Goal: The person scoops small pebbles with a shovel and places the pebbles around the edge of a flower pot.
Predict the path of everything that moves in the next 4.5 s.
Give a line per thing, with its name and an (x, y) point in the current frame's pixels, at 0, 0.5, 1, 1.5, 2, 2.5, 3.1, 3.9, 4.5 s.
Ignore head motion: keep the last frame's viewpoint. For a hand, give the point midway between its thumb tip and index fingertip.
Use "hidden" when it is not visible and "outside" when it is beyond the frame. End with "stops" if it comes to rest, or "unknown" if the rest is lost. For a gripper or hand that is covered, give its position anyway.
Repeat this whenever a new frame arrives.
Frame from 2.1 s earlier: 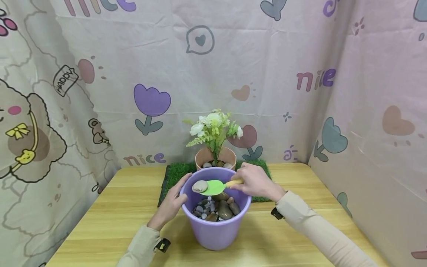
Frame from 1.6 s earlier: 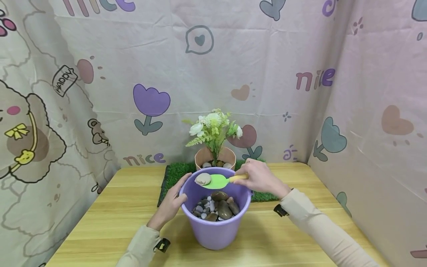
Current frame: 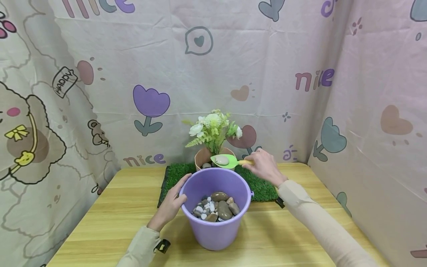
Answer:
green toy shovel with orange handle: (236, 162) (232, 161) (229, 163) (228, 162) (229, 158) (228, 158) (232, 168) (227, 187) (230, 192)
right hand: (239, 164) (236, 162) (231, 163) (230, 161) (233, 158) (233, 161) (237, 172) (233, 186) (237, 189)

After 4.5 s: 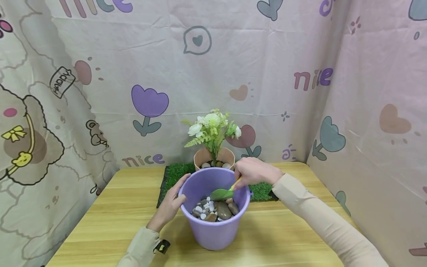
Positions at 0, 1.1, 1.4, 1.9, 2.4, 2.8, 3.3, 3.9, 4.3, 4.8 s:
green toy shovel with orange handle: (230, 192) (225, 187) (224, 186) (224, 183) (223, 182) (223, 181) (223, 181) (222, 182) (224, 179) (226, 173)
glossy brown oval pebble: hidden (210, 187) (207, 185) (205, 183) (203, 181) (203, 181) (202, 180) (201, 180) (204, 179) (208, 171)
right hand: (236, 189) (227, 189) (226, 187) (227, 183) (228, 183) (228, 182) (228, 183) (227, 183) (228, 181) (231, 175)

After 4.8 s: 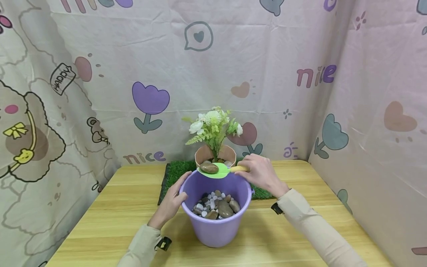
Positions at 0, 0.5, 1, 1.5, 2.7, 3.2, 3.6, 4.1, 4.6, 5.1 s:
green toy shovel with orange handle: (227, 171) (227, 161) (227, 158) (223, 160) (227, 158) (228, 157) (230, 157) (233, 160) (233, 179) (234, 194)
glossy brown oval pebble: (209, 168) (211, 158) (213, 156) (208, 161) hidden hidden hidden hidden hidden hidden
right hand: (233, 173) (234, 163) (232, 160) (227, 162) (231, 158) (232, 159) (235, 160) (237, 163) (235, 180) (239, 191)

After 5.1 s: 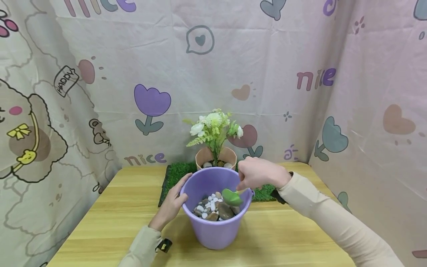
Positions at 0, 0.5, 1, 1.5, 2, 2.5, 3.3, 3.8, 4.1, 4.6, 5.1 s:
green toy shovel with orange handle: (235, 196) (234, 202) (233, 200) (232, 196) (230, 192) (228, 188) (229, 180) (228, 179) (227, 179) (227, 179) (228, 173)
small gray-brown pebble: (236, 209) (233, 203) (230, 197) (227, 191) (222, 189) (214, 185) (208, 178) (206, 177) (205, 177) (210, 177) (210, 170)
right hand: (239, 192) (231, 192) (231, 192) (233, 189) (234, 192) (234, 192) (233, 183) (233, 182) (233, 182) (233, 181) (233, 175)

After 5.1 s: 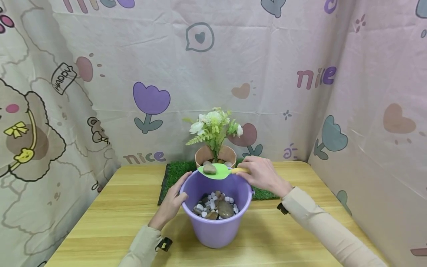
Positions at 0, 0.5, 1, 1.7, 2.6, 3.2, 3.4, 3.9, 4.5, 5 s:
green toy shovel with orange handle: (228, 171) (229, 160) (226, 158) (223, 161) (225, 160) (225, 165) (225, 168) (229, 173) (229, 175) (232, 183)
small gray-brown pebble: (209, 169) (213, 157) (212, 157) (204, 162) hidden hidden hidden hidden hidden hidden
right hand: (233, 173) (234, 162) (230, 159) (228, 161) (228, 164) (229, 170) (230, 173) (234, 180) (234, 182) (236, 186)

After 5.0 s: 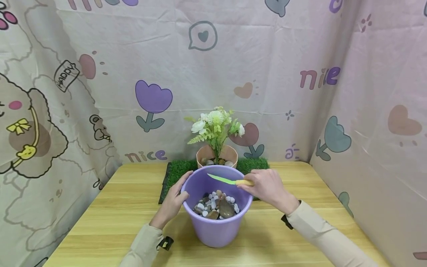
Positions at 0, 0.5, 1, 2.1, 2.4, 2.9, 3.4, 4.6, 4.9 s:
green toy shovel with orange handle: (233, 182) (233, 197) (237, 208) (234, 200) (235, 201) (235, 202) (232, 194) (232, 181) (232, 181)
large olive-brown pebble: (226, 209) (226, 209) (226, 209) (229, 194) (230, 194) (230, 194) (224, 189) (217, 177) (216, 176)
right hand: (237, 186) (240, 197) (243, 205) (241, 199) (241, 198) (238, 198) (236, 195) (237, 186) (237, 186)

